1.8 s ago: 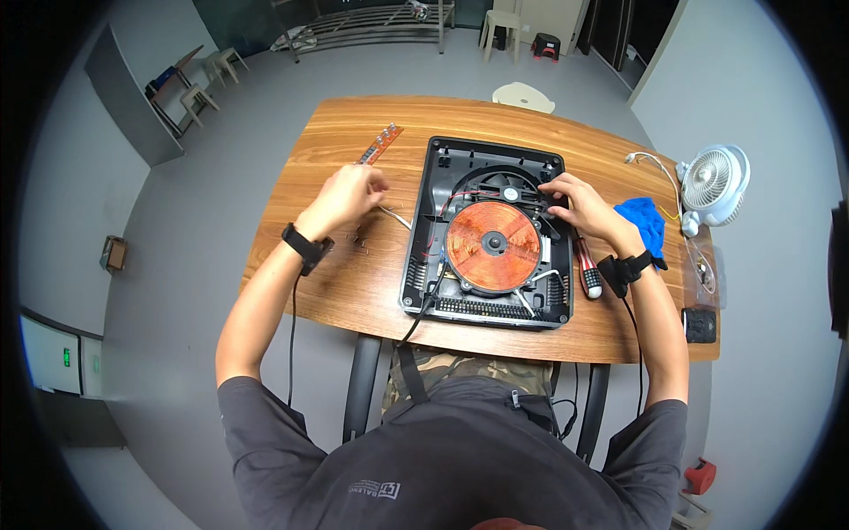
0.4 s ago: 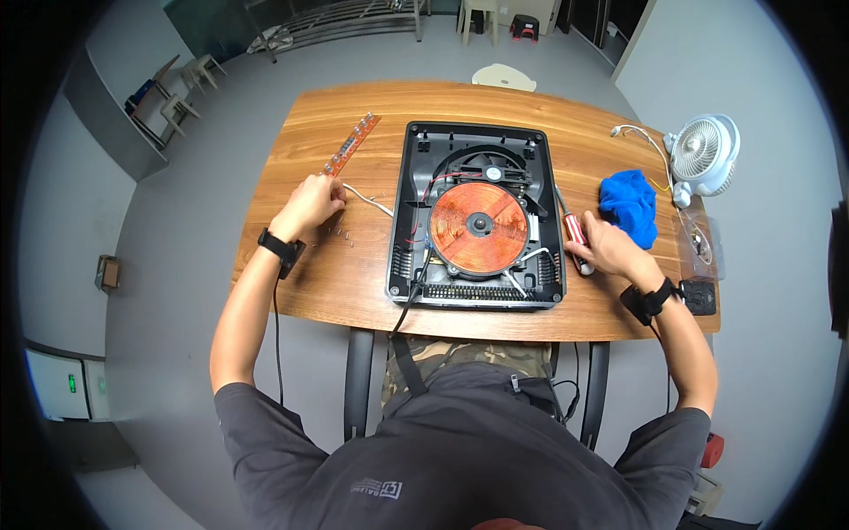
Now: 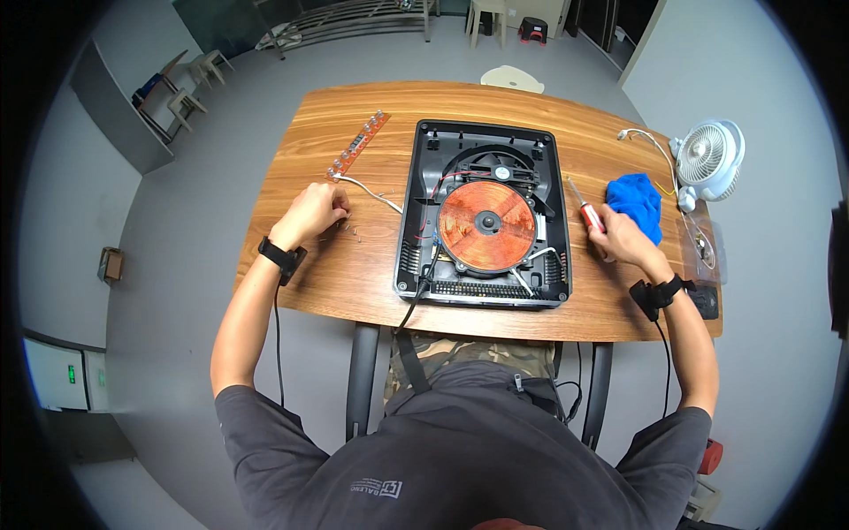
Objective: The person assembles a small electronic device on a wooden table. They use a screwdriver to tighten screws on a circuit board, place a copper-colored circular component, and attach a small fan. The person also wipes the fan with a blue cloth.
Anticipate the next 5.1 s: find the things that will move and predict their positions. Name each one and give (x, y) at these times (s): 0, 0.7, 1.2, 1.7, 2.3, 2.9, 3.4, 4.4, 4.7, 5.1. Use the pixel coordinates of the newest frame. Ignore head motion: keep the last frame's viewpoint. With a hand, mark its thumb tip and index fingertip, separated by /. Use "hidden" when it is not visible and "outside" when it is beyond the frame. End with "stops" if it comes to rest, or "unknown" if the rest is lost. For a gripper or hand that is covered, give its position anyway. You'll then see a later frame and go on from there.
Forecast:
flag-patterned screwdriver: (590, 216) (561, 138) (552, 144) (553, 149) (560, 151) (568, 154) (570, 155) (551, 158) stops
small metal screw: hidden hidden hidden hidden hidden hidden hidden (474, 175) (483, 175) (493, 173)
left hand: (344, 212)/(343, 206) (349, 213)/(345, 210) (346, 196)/(345, 194) (366, 198)/(367, 190) (360, 205)/(359, 201) (378, 195)/(373, 190) (379, 174)/(379, 172) (473, 179)/(475, 167) (481, 179)/(483, 167) (490, 178)/(494, 166)
right hand: (592, 229)/(600, 220) (575, 136)/(585, 130) (565, 142)/(575, 136) (567, 147)/(576, 139) (574, 151)/(582, 143) (582, 153)/(589, 145) (584, 154)/(591, 146) (564, 162)/(571, 148) (565, 164)/(572, 149) (569, 156)/(577, 147)

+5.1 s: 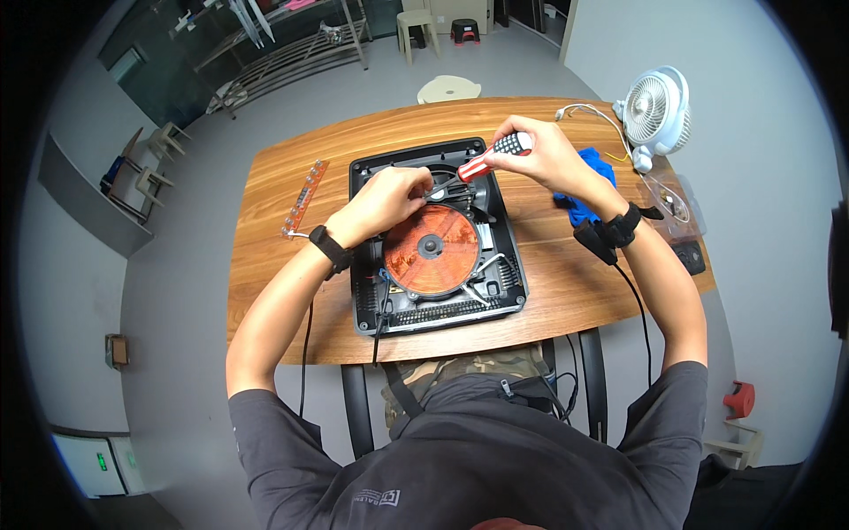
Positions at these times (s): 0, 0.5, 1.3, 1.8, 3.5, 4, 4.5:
flag-patterned screwdriver: (475, 167) (506, 152) (498, 148) (491, 151) (475, 153) stops
left hand: (424, 201)/(425, 189) (456, 193)/(458, 172) (446, 200)/(450, 184) stops
right hand: (488, 160)/(497, 147) (517, 134)/(532, 131) (494, 133)/(512, 119) (485, 137)/(503, 120) (479, 135)/(472, 117) (467, 141)/(473, 118) (474, 133)/(476, 116)

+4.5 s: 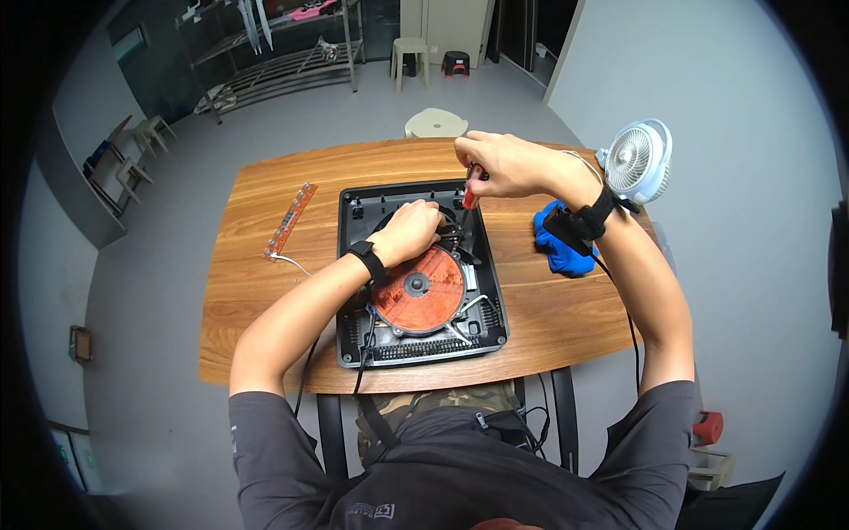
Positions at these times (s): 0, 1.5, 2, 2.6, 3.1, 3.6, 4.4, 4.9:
left hand: (434, 238)/(438, 226) (433, 238)/(438, 226) (433, 238)/(438, 225) (433, 239)/(438, 226) (432, 238)/(438, 226) (431, 239)/(437, 225) (436, 238)/(441, 226) (353, 242)/(360, 226)
right hand: (470, 178)/(473, 161) (465, 174)/(469, 156) (470, 183)/(475, 162) (481, 189)/(487, 172) (463, 189)/(472, 168) (463, 191)/(479, 169) (474, 201)/(488, 176) (474, 204)/(495, 181)

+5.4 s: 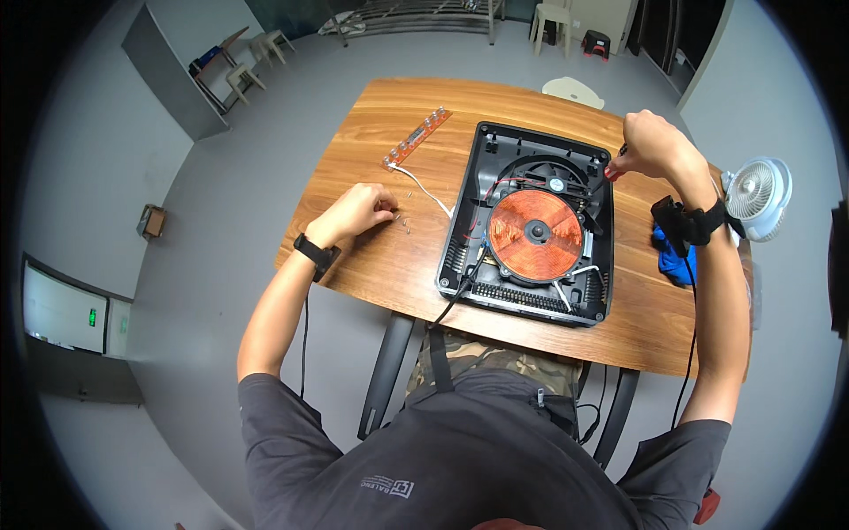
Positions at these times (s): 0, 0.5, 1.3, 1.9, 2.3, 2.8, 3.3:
flag-patterned screwdriver: (610, 174) (611, 173) (611, 174) (616, 148) (551, 127) (556, 134) (557, 138)
left hand: (390, 215)/(392, 206) (400, 217)/(399, 207) (409, 195)/(407, 192) (461, 170)/(460, 165) (510, 164)/(507, 156) stops
right hand: (618, 172)/(636, 155) (614, 170)/(637, 155) (613, 172)/(638, 155) (616, 144)/(642, 133) (565, 125)/(576, 114) (570, 131)/(580, 120) (569, 137)/(580, 125)

